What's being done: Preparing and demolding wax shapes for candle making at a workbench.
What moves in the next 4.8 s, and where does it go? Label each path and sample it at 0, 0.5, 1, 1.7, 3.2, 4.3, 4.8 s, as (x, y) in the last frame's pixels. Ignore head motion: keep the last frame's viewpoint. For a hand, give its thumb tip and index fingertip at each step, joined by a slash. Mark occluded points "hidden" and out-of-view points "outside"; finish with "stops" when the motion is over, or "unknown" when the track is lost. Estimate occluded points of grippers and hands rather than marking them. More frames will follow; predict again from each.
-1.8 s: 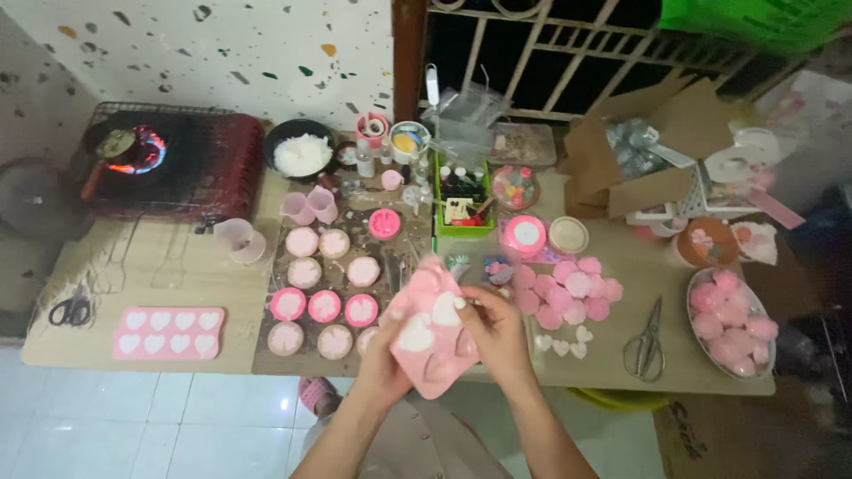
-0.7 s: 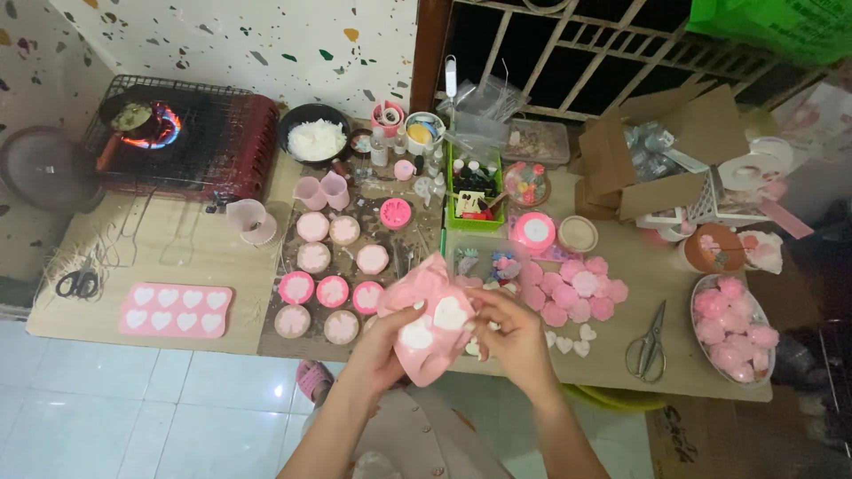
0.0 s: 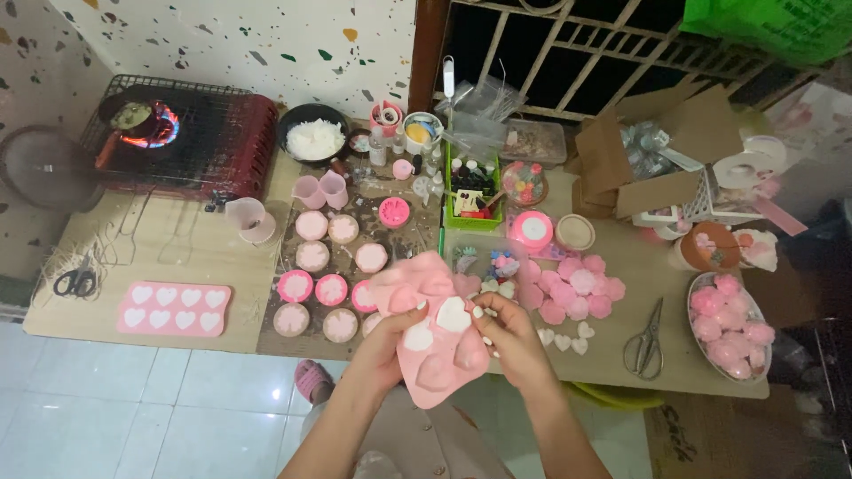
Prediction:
pink silicone heart mold: (429, 327) (422, 323) (427, 328) (377, 291) (420, 293) (334, 293) (321, 290)
white wax heart: (453, 315) (458, 320) (467, 322) (556, 320) hidden hidden hidden
white wax heart: (418, 335) (418, 335) (426, 336) (393, 320) (453, 311) (586, 366) hidden
left hand: (421, 304)/(442, 305) (426, 307)/(437, 301) (432, 310)/(435, 296) (386, 306)/(386, 296) (430, 308)/(427, 294) (342, 301)/(330, 282) (315, 312)/(301, 285)
right hand: (474, 312)/(469, 313) (476, 331)/(466, 294) (466, 337)/(463, 308) (546, 323)/(568, 312) (439, 324)/(450, 286) (584, 367)/(590, 363) (570, 307)/(573, 311)

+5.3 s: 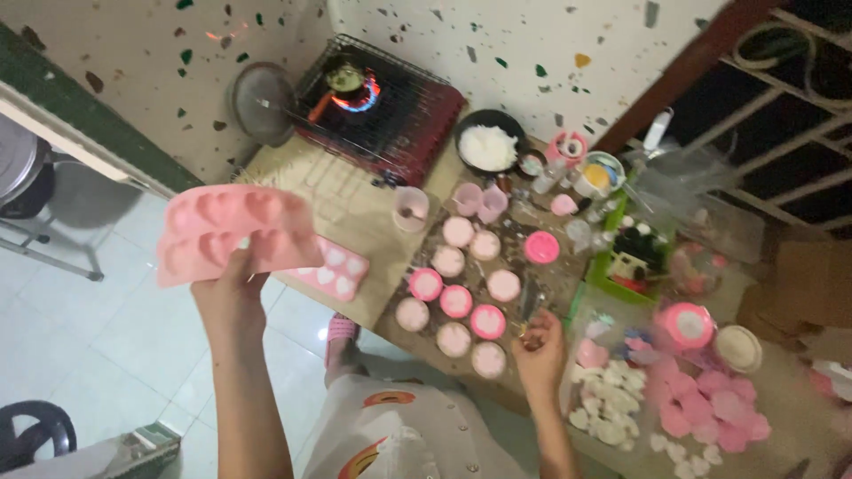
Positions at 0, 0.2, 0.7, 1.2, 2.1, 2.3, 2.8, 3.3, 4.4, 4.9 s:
pink silicone heart mold: (237, 233) (195, 230) (238, 163) (256, 179) (295, 198) (284, 192) (272, 185) (274, 189) (286, 215) (301, 224)
left hand: (245, 245)/(235, 231) (196, 241)/(178, 224) (235, 181)/(225, 151) (237, 177)/(260, 179) (297, 213)/(310, 201) (282, 201)/(311, 186) (270, 191)/(304, 161) (271, 194)/(295, 167) (300, 199)/(311, 203) (307, 215)/(318, 216)
right hand: (516, 338)/(539, 310) (471, 328)/(498, 299) (395, 307)/(398, 297) (404, 289)/(407, 283) (293, 164)/(295, 152) (295, 163)/(297, 151) (294, 162)/(296, 150) (297, 169)/(299, 162) (295, 192)/(297, 180) (311, 211)/(311, 202)

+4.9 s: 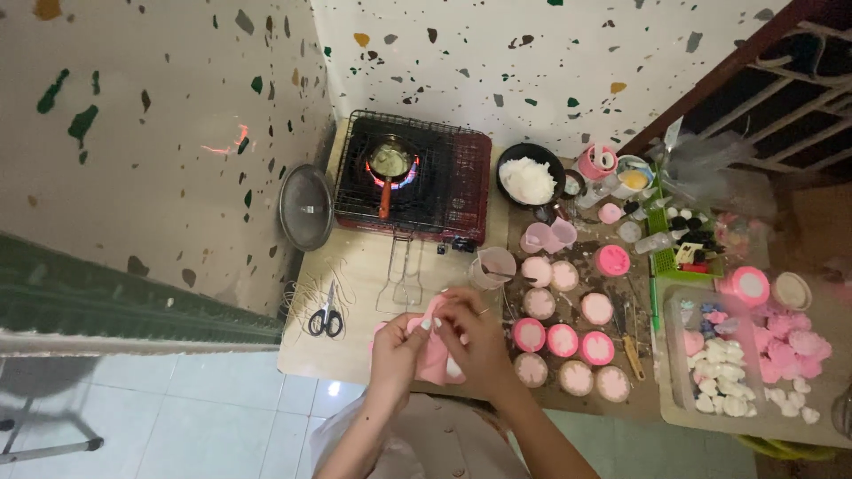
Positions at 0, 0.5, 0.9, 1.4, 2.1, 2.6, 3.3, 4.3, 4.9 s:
pink silicone heart mold: (433, 341) (402, 337) (339, 329) (342, 335) (343, 331) (346, 328) (348, 330) (346, 336) (343, 339)
small metal spoon: (503, 274) (503, 270) (448, 169) (401, 144) (408, 156) (403, 158) (401, 153) stops
left hand: (427, 326)/(436, 323) (391, 325)/(402, 320) (322, 318)/(334, 314) (319, 326)/(329, 320) (323, 322)/(335, 316) (325, 321)/(336, 312) (325, 323)/(336, 315) (323, 328)/(335, 320) (319, 333)/(329, 323)
right hand: (444, 326)/(445, 317) (519, 272)/(523, 265) (478, 189)/(476, 179) (417, 152)/(414, 148) (427, 158)/(425, 158) (419, 164)/(418, 163) (416, 159)/(415, 158) (418, 161)/(416, 160) (413, 147)/(415, 152)

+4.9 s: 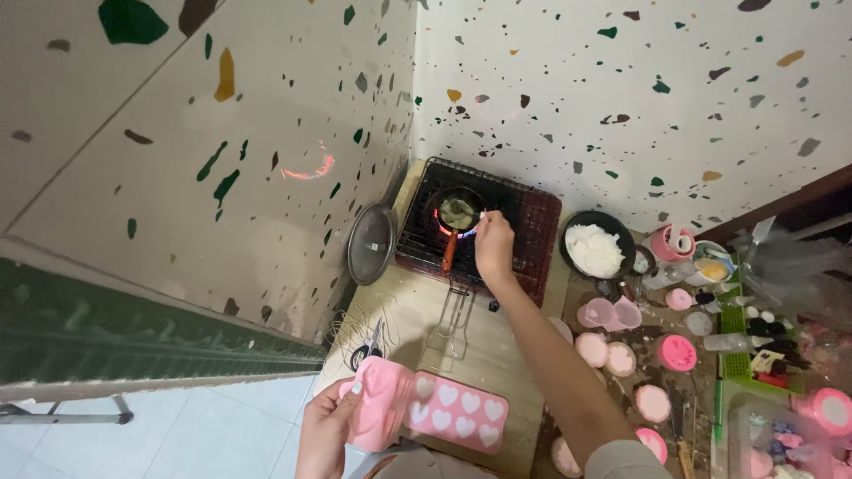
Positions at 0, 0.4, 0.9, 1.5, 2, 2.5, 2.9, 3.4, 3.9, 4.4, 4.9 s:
pink silicone heart mold: (378, 402) (379, 403) (383, 406) (384, 402) (390, 390) (390, 393) (394, 400) (416, 391) (453, 402) (470, 403) (481, 366)
small metal spoon: (473, 216) (472, 218) (472, 227) (487, 233) (560, 356) (565, 363) stops
left hand: (356, 391)/(368, 380) (355, 390)/(366, 381) (356, 394)/(366, 386) (365, 387)/(377, 380) (377, 374)/(388, 370) (375, 379)/(384, 373) (377, 381)/(390, 378) (398, 369)/(411, 365) (447, 377)/(463, 368) (467, 373)/(478, 377) (453, 350)/(474, 337)
right hand: (485, 216)/(485, 220) (481, 227)/(483, 219) (478, 237)/(480, 230) (495, 255)/(496, 243) (582, 360)/(585, 358) (495, 314)/(503, 321) (502, 308)/(511, 318) (497, 320)/(492, 325) (477, 383)/(480, 366) (492, 385)/(491, 376) (519, 360)/(521, 334)

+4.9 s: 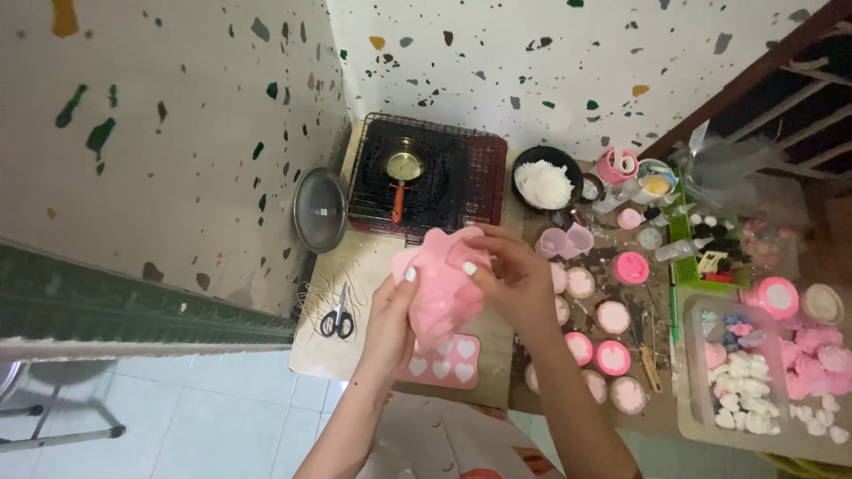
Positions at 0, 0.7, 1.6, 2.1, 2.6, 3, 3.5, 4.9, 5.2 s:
pink silicone heart mold: (441, 282) (452, 313) (484, 301) (482, 310) (484, 308) (486, 307) (489, 310) (500, 307) (501, 306)
left hand: (410, 272)/(430, 258) (424, 292)/(429, 284) (462, 292)/(474, 294) (466, 295)/(474, 305) (470, 296)/(479, 298) (471, 299)/(483, 306) (474, 295)/(489, 304) (482, 298)/(490, 309) (482, 301)/(489, 311)
right hand: (473, 268)/(472, 244) (494, 352)/(502, 354) (515, 324)/(510, 308) (488, 314)/(494, 297) (485, 311)/(489, 298) (486, 312)/(490, 298) (497, 316)/(497, 302) stops

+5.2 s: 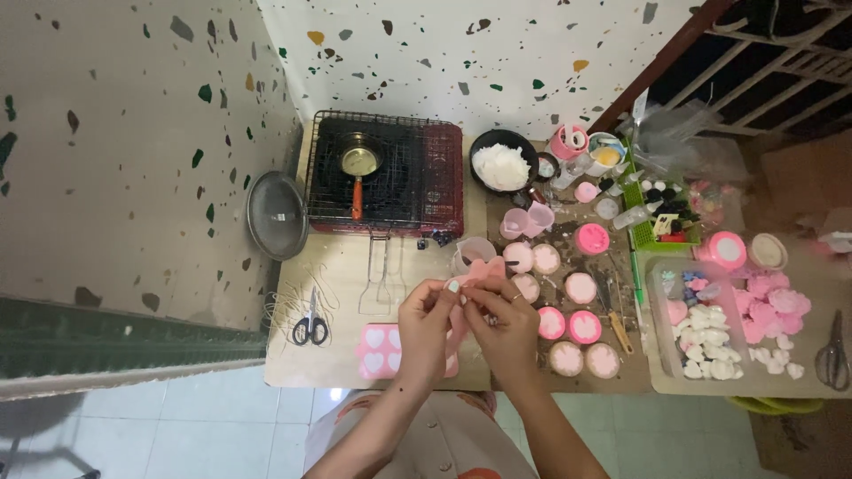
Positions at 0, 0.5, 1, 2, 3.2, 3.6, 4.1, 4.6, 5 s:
pink silicone heart mold: (470, 290) (479, 285) (483, 285) (496, 295) (504, 300) (485, 332) (475, 336) (509, 300) (488, 290)
left hand: (451, 287)/(459, 296) (456, 286)/(462, 297) (457, 292)/(465, 298) (482, 316)/(469, 283) (490, 323)/(476, 277) (476, 326)/(475, 280) (474, 321)/(473, 297) (481, 306)/(491, 313) (456, 301)/(470, 312)
right hand: (468, 301)/(466, 288) (467, 304)/(468, 290) (474, 305)/(476, 293) (497, 314)/(496, 300) (505, 318)/(506, 306) (494, 330)/(490, 318) (489, 335)/(487, 328) (501, 313)/(501, 304) (475, 314)/(477, 298)

